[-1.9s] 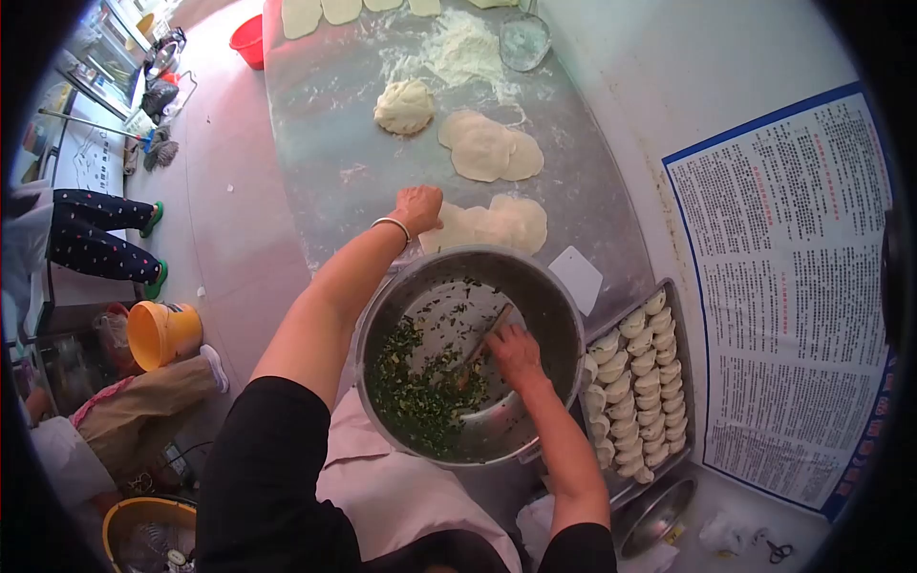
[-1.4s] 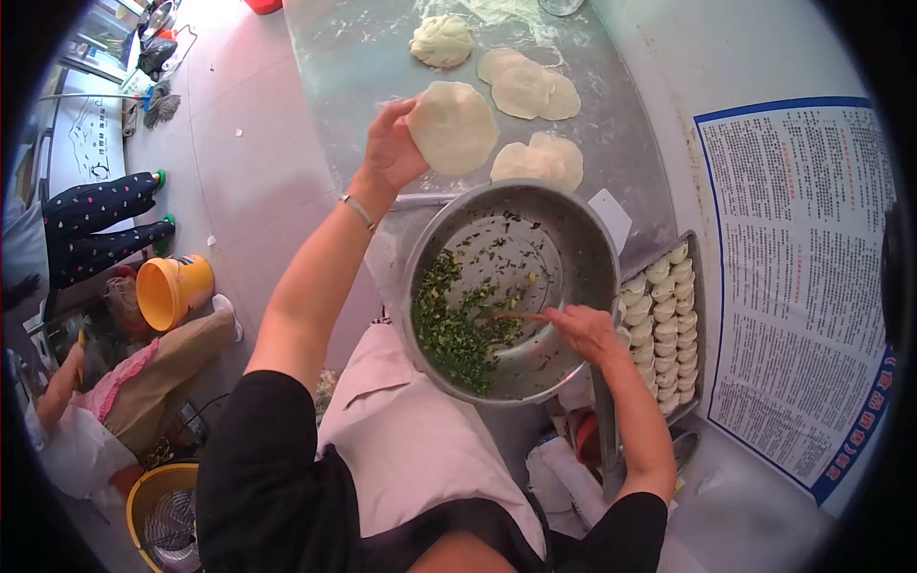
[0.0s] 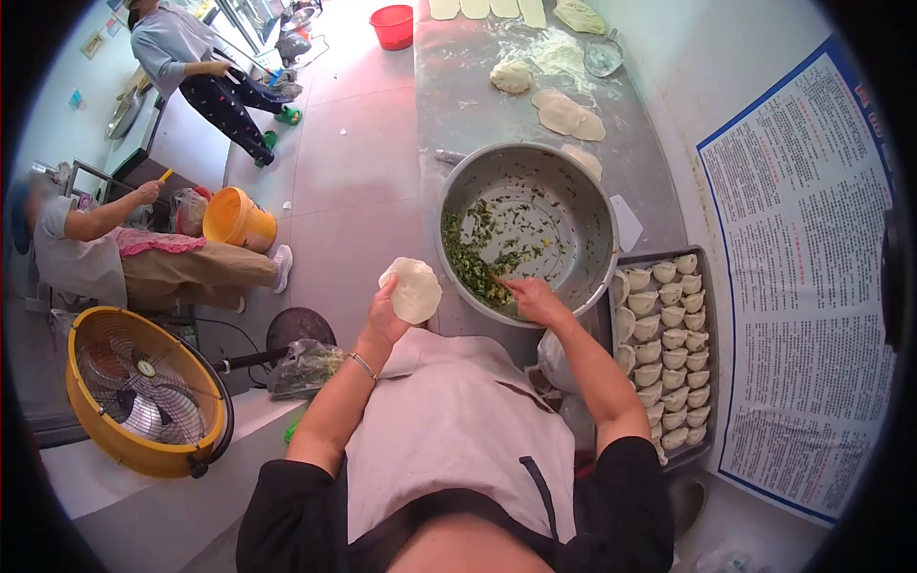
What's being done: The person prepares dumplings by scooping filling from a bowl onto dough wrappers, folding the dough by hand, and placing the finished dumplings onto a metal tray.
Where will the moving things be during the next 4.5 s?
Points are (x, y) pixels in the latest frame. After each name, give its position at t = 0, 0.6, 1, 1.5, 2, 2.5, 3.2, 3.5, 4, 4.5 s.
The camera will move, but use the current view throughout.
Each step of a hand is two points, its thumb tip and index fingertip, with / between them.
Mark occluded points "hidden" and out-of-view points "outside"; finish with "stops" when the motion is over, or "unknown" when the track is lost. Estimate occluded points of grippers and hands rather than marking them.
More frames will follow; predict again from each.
wooden filling spatula: (500, 281) (504, 257) (511, 246) (508, 291) (534, 246) (503, 262) (511, 288) (548, 248) stops
round dough dumpling wrapper: (413, 289) (438, 219) (482, 225) (442, 218) (444, 219) (481, 237) (480, 238) (483, 242) (495, 247) (501, 237)
left hand: (394, 273)/(413, 267) (420, 200)/(437, 198) (459, 201)/(487, 199) (423, 198)/(449, 195) (421, 202)/(446, 195) (458, 216)/(487, 214) (459, 208)/(492, 212) (466, 212)/(499, 219) (509, 267)/(511, 231) (505, 244)/(506, 219)
right hand: (513, 290)/(498, 276) (517, 271)/(509, 259) (531, 281)/(526, 255) (505, 294)/(500, 290) (530, 269)/(523, 253) (518, 295)/(509, 268) (530, 290)/(522, 269) (502, 274)/(497, 260) (504, 253)/(509, 236) (528, 251)/(536, 236)

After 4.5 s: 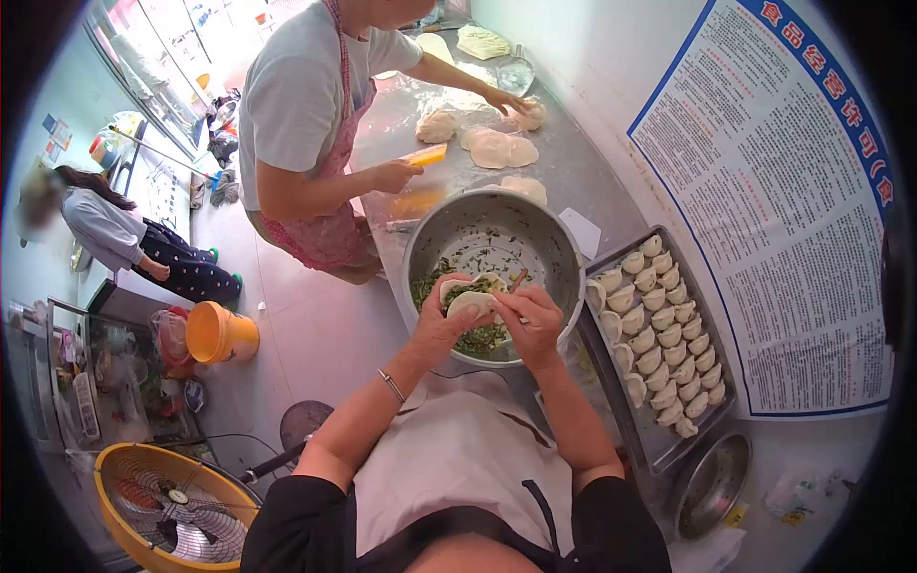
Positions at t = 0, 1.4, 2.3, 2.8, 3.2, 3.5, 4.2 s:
round dough dumpling wrapper: (470, 299) (457, 318) (466, 320) (495, 314) (525, 330) (551, 343) (679, 445)
left hand: (475, 305)/(470, 280) (457, 315)/(466, 293) (476, 321)/(483, 289) (473, 283)/(507, 288) (525, 308)/(529, 310) (556, 324)/(554, 327) (614, 346)/(617, 334)
right hand: (498, 303)/(501, 289) (461, 313)/(459, 300) (484, 314)/(483, 311) (505, 319)/(523, 280) (537, 320)/(534, 309) (560, 338)/(564, 328) (683, 442)/(679, 444)

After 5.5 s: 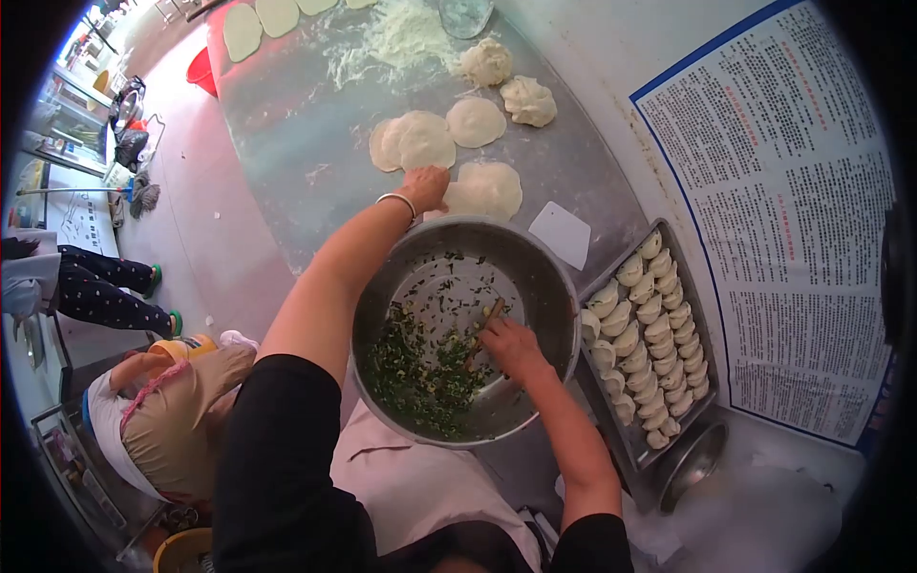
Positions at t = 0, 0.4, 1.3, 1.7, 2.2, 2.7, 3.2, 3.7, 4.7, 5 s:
wooden filling spatula: (489, 324) (479, 321) (411, 304) (409, 363) (429, 357) (460, 411) (441, 422) (445, 425) (453, 416) (428, 410)
round dough dumpling wrapper: (463, 199) (410, 154) (358, 458) (381, 452) (375, 447) (373, 427) (335, 422) (415, 404) (366, 438) (353, 434)
left hand: (444, 205)/(437, 189) (391, 150)/(414, 141) (348, 466)/(348, 442) (373, 460)/(373, 434) (363, 455)/(366, 425) (364, 436)/(364, 412) (315, 424)/(320, 402) (381, 394)/(412, 381) (336, 430)/(358, 417) (321, 428)/(340, 413)
right hand: (494, 343)/(484, 337) (487, 340)/(476, 333) (467, 338)/(448, 324) (457, 383)/(432, 372) (479, 379)/(450, 368) (492, 431)/(471, 414) (460, 439)/(445, 424) (503, 450)/(483, 444) (481, 434)/(471, 425) (451, 423)/(438, 408)

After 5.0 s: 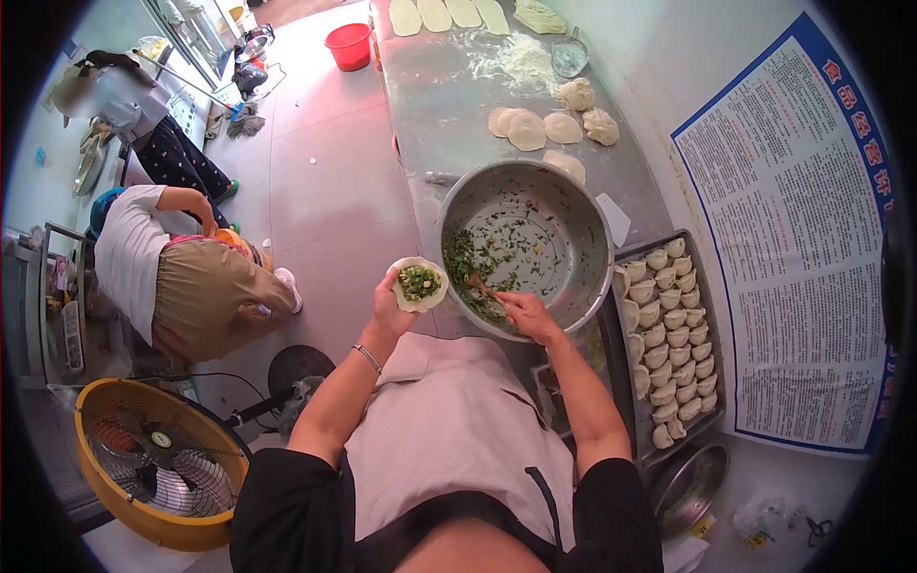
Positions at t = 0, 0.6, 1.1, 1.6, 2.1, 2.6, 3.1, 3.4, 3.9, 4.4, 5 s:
wooden filling spatula: (486, 291) (504, 254) (512, 269) (529, 286) hidden hidden hidden (570, 328) stops
round dough dumpling wrapper: (418, 284) (468, 243) (487, 248) (479, 252) (483, 264) (484, 269) (506, 268) (499, 262) stops
left hand: (395, 267)/(418, 260) (443, 225)/(464, 217) (465, 229)/(483, 225) (462, 228)/(477, 226) (478, 244)/(490, 242) (486, 250)/(496, 250) (516, 283)/(513, 252) (503, 266)/(498, 238) (511, 272)/(507, 245) (504, 261)/(506, 245) (505, 259)/(509, 243)
right hand: (503, 305)/(494, 294) (531, 292)/(527, 267) (536, 312)/(528, 286) (551, 311)/(543, 288) (505, 282)/(506, 275) (497, 287)/(499, 282) (503, 274)/(510, 256) (525, 277)/(536, 254) (515, 282)/(525, 258) (524, 274)/(531, 253) (525, 269)/(531, 249)

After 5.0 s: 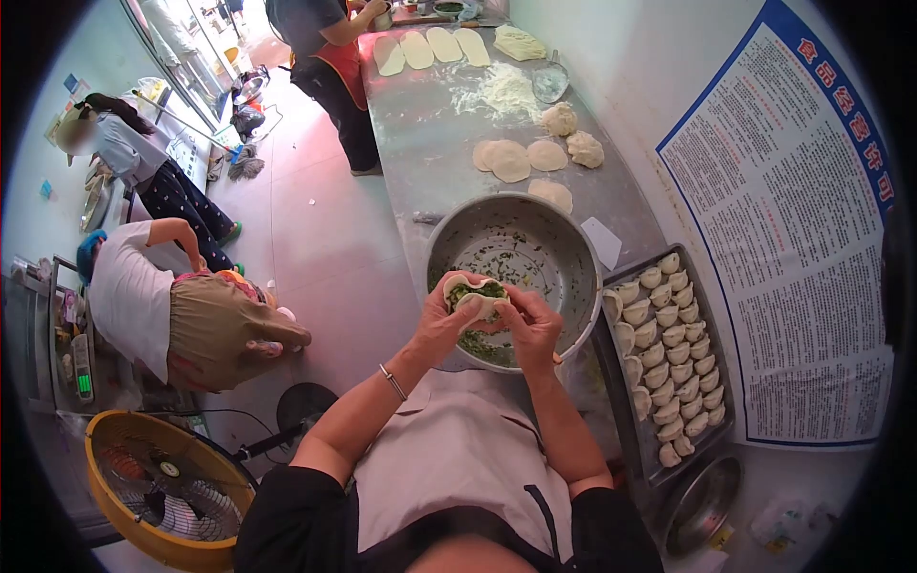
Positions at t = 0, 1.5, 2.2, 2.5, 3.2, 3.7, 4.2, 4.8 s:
round dough dumpling wrapper: (477, 298) (488, 311) (483, 317) (480, 321) (474, 329) (475, 337) (473, 315) (513, 336)
left hand: (476, 297)/(481, 280) (493, 307)/(505, 281) (484, 311)/(498, 283) (484, 324)/(496, 288) (480, 336)/(490, 297) (476, 330)/(487, 295) (454, 285)/(486, 289) (518, 312)/(520, 312)
right hand: (499, 304)/(504, 284) (497, 314)/(497, 298) (501, 311)/(498, 305) (500, 312)/(496, 307) (484, 327)/(469, 321) (485, 325)/(480, 315) (486, 315)/(489, 284) (522, 324)/(522, 324)

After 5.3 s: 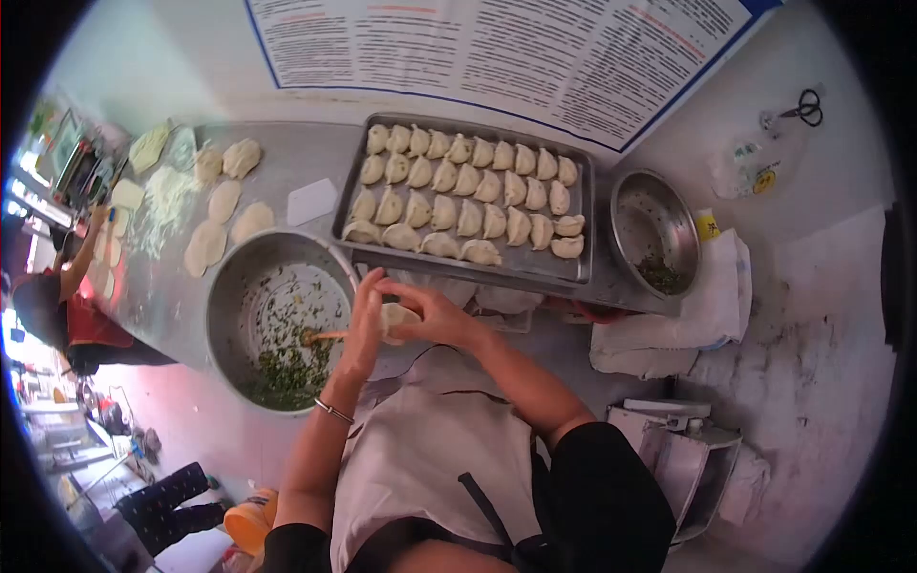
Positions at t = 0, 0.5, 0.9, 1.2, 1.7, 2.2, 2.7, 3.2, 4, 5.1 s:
wooden filling spatula: (327, 335) (327, 335) (327, 335) (327, 335) (327, 335) (327, 335) (303, 333) (282, 300) (281, 330) (262, 407)
round dough dumpling wrapper: (397, 321) (527, 250) (513, 251) (509, 246) (521, 252) (489, 251) (489, 251) (489, 251) hidden hidden
round dough dumpling wrapper: hidden hidden hidden hidden hidden (233, 228) (236, 229) (155, 266) (254, 480) (268, 456)
left hand: (370, 292)/(378, 272) (395, 267)/(401, 261) (346, 284)/(355, 278) (288, 293)/(300, 285) (191, 290)/(201, 283) (196, 272)/(196, 266) (249, 237)/(249, 227) (166, 266)/(162, 258) (257, 485)/(245, 475) (272, 457)/(268, 439)
right hand: (391, 331)/(383, 297) (522, 249)/(530, 236) (506, 249)/(520, 242) (502, 249)/(516, 240) (525, 258)/(521, 240) (454, 250)/(448, 233) (330, 342)/(318, 323) (315, 301)/(300, 294) (314, 312)/(293, 317) (288, 402)/(280, 396)

